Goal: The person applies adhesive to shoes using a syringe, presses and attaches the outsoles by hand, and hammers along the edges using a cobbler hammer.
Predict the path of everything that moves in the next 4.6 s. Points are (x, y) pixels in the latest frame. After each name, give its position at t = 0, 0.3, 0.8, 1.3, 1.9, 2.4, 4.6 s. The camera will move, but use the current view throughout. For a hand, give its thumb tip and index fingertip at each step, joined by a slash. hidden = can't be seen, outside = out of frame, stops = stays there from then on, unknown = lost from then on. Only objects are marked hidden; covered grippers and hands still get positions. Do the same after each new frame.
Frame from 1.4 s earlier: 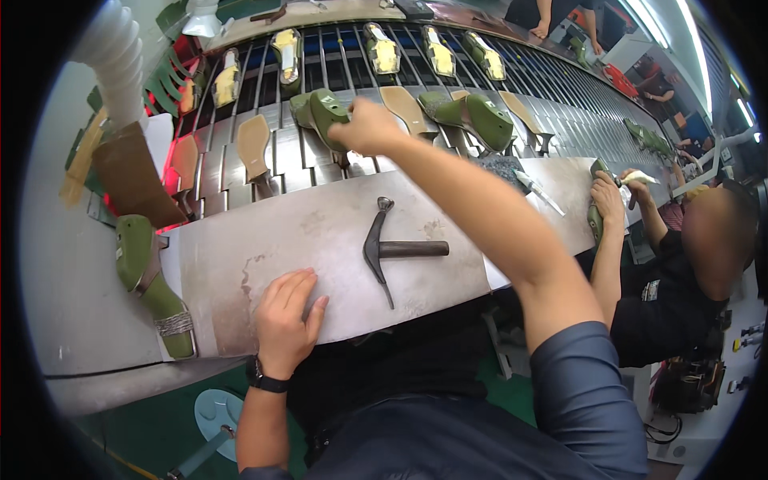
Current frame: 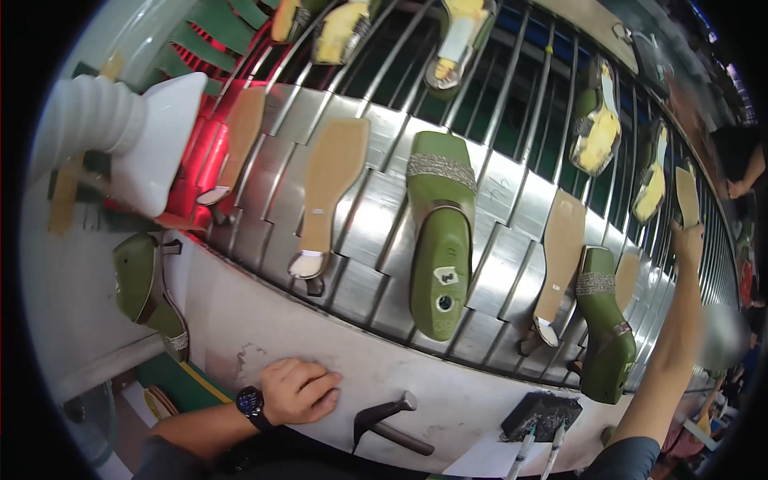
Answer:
silver strap sandal on green last: hidden hidden (239, 432) (178, 383) (199, 415) (192, 419) outside
tan outsole with silver heel: (686, 198) (706, 230) outside (357, 385) (328, 399) (343, 442) outside
left hand: (332, 385)/(336, 374) (335, 387)/(336, 377) (270, 427)/(236, 457) (185, 405)/(168, 356) (163, 428)/(185, 376) (169, 433)/(186, 386) outside
right hand: (675, 216)/(700, 216) (702, 250)/(730, 243) outside/(300, 451) (350, 386)/(356, 369) (325, 410)/(335, 414) (356, 477)/(360, 457) outside

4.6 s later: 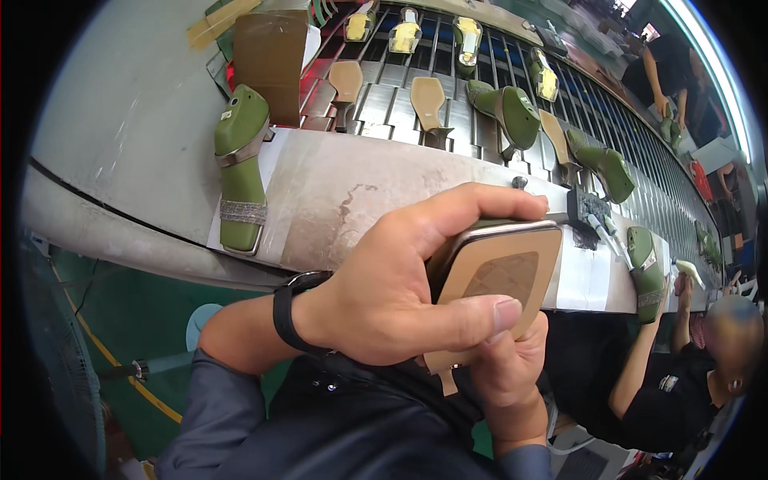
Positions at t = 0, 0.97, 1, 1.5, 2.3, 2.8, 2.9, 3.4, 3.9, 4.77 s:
silver strap sandal on green last: (462, 258) (433, 236) (437, 237) (457, 238) (385, 253) (397, 239) (410, 215) (404, 214) (406, 201) (413, 263)
tan outsole with silver heel: (492, 294) (491, 254) (497, 255) (517, 250) (351, 293) (365, 258) (384, 244) (432, 215) (385, 206) (434, 260)
left hand: (507, 303)/(528, 205) (453, 104)/(514, 139) (464, 109)/(518, 136) (508, 182)/(534, 131) (354, 192)/(365, 189) (389, 176)/(379, 149) (401, 127)/(416, 122) (452, 89)/(474, 99) (372, 87)/(413, 81) (371, 138)/(408, 162)
right hand: (481, 311)/(454, 309) (501, 257)/(462, 251) (512, 250)/(469, 242) (540, 222)/(500, 215) (359, 314)/(376, 320) (377, 293)/(398, 304) (396, 273)/(405, 283) (447, 241)/(425, 259) (396, 254)/(399, 271) (469, 312)/(477, 284)

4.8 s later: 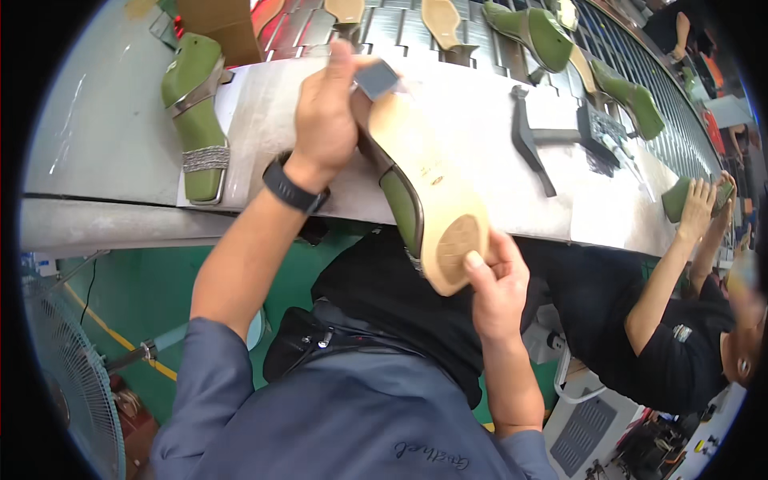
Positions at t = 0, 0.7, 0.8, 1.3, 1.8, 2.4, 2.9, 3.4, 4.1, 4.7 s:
silver strap sandal on green last: (406, 192) (408, 181) (405, 179) (407, 175) (421, 184) (422, 192) (422, 194) (422, 194) (412, 169) (405, 174)
tan outsole with silver heel: (432, 186) (456, 242) (438, 206) (428, 184) (456, 197) (459, 199) (457, 205) (460, 194) (411, 194) (401, 205)
left hand: (334, 47)/(389, 73) (408, 43)/(460, 114) (415, 46)/(459, 118) (433, 63)/(464, 125) (499, 73)/(479, 102) (493, 72)/(481, 97) (495, 67)/(480, 98) (497, 68)/(470, 96) (383, 229)/(367, 142) (389, 235)/(386, 170)
right hand: (481, 248)/(488, 214) (482, 264)/(438, 246) (483, 200)/(425, 206) (466, 158)/(418, 177) (462, 124)/(489, 164) (454, 148)/(458, 135) (449, 151)/(467, 129) (441, 201)/(461, 150) (445, 187)/(450, 126) (424, 205)/(426, 148)

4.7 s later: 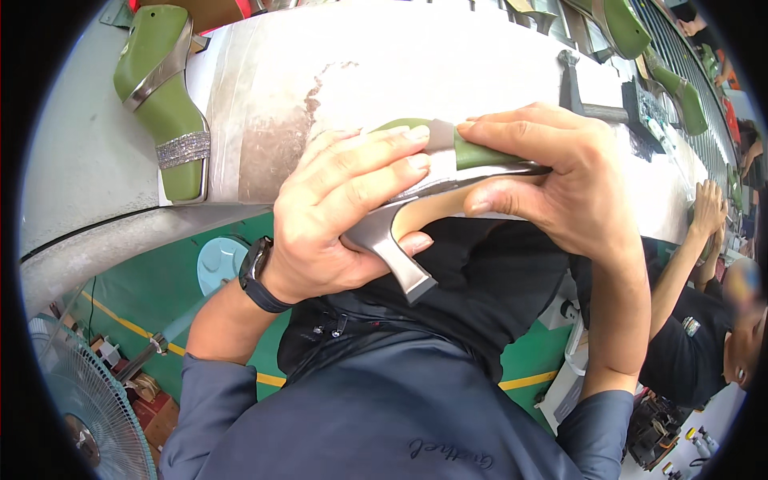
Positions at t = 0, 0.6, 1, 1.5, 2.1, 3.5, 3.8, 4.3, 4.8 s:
cobbler hammer: (578, 102) (578, 102) (584, 119) (591, 190) (630, 138) (544, 245) (529, 258) (547, 251) (608, 194)
silver strap sandal on green last: (450, 158) (441, 167) (467, 134) (499, 122) (512, 119) (496, 123) (475, 131) (479, 127) outside
tan outsole with silver heel: (444, 202) (406, 243) (485, 169) (518, 143) (527, 137) (520, 142) (490, 159) (457, 211) (619, 38)
left hand: (424, 236)/(426, 156) (426, 242)/(418, 175) (451, 252)/(436, 139) (500, 150)/(538, 61) (478, 166)/(538, 68) (488, 159)/(520, 55) (476, 119)/(476, 79) (492, 138)/(476, 72) unknown
right hand: (474, 202)/(478, 124) (451, 196)/(465, 136) (582, 95)/(584, 63) (580, 163)/(585, 130) (604, 122)/(584, 105) (497, 217)/(527, 173) (483, 235)/(509, 189) (490, 226)/(497, 187) (602, 165)/(588, 149)

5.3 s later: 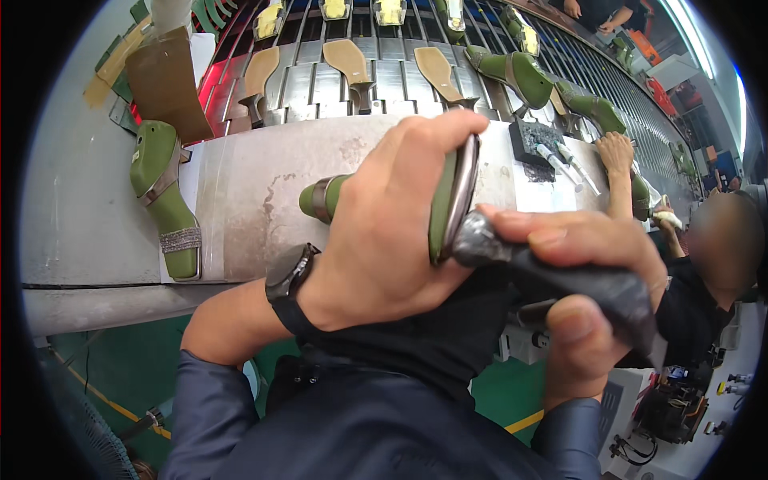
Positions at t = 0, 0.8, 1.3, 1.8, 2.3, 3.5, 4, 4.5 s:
cobbler hammer: (576, 282) (451, 298) (429, 281) (408, 309) (427, 270) (407, 158) (447, 168) (447, 168)
silver strap sandal on green last: (432, 198) (347, 237) (341, 236) (341, 234) (343, 234) (344, 231) (290, 193) (411, 74)
tan outsole with silver heel: (470, 198) (380, 237) (383, 235) (385, 228) (388, 234) (391, 235) (299, 225) (402, 98)
left hand: (469, 224)/(472, 113) (393, 294)/(358, 257) (375, 285)/(366, 274) (371, 278)/(368, 264) (374, 282)/(369, 272) (380, 287)/(375, 275) (209, 263)/(234, 211) (153, 203)/(115, 194)
right hand: (558, 356)/(544, 235) (444, 276)/(429, 266) (434, 286)/(423, 263) (390, 332)/(395, 296) (425, 281)/(418, 257) (382, 170)/(387, 180) (439, 217)/(427, 185) (473, 84)/(452, 76)

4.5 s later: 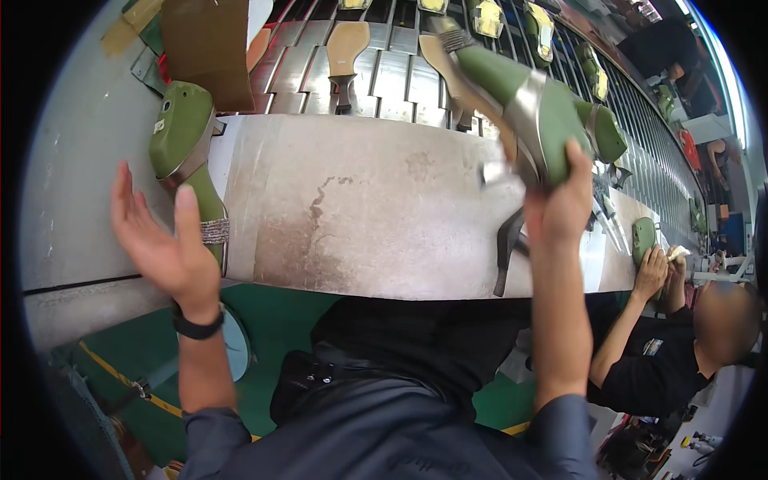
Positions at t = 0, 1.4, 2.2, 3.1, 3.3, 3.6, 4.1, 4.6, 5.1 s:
cobbler hammer: (509, 238) (530, 219) (480, 253) (456, 300) (499, 276) (503, 303) (460, 299) (447, 281) (476, 301)
silver strap sandal on green last: (188, 162) (422, 331) (361, 258) (393, 248) (397, 233) (369, 303) (376, 296) (384, 296) (378, 288)
left hand: (187, 184)/(137, 164) (399, 324)/(409, 268) (348, 315)/(369, 293) (401, 263)/(378, 196) (420, 250)/(392, 170) (412, 344)/(378, 271) (406, 332)/(371, 324) (398, 347)/(376, 338) (403, 329)/(370, 322)
right hand: (572, 139)/(550, 119) (522, 247)/(529, 215) (464, 245)/(451, 226) (477, 290)/(453, 272) (532, 261)/(502, 245) (533, 297)/(503, 271) (469, 309)/(461, 280) (445, 312)/(453, 277) (461, 306)/(461, 281)

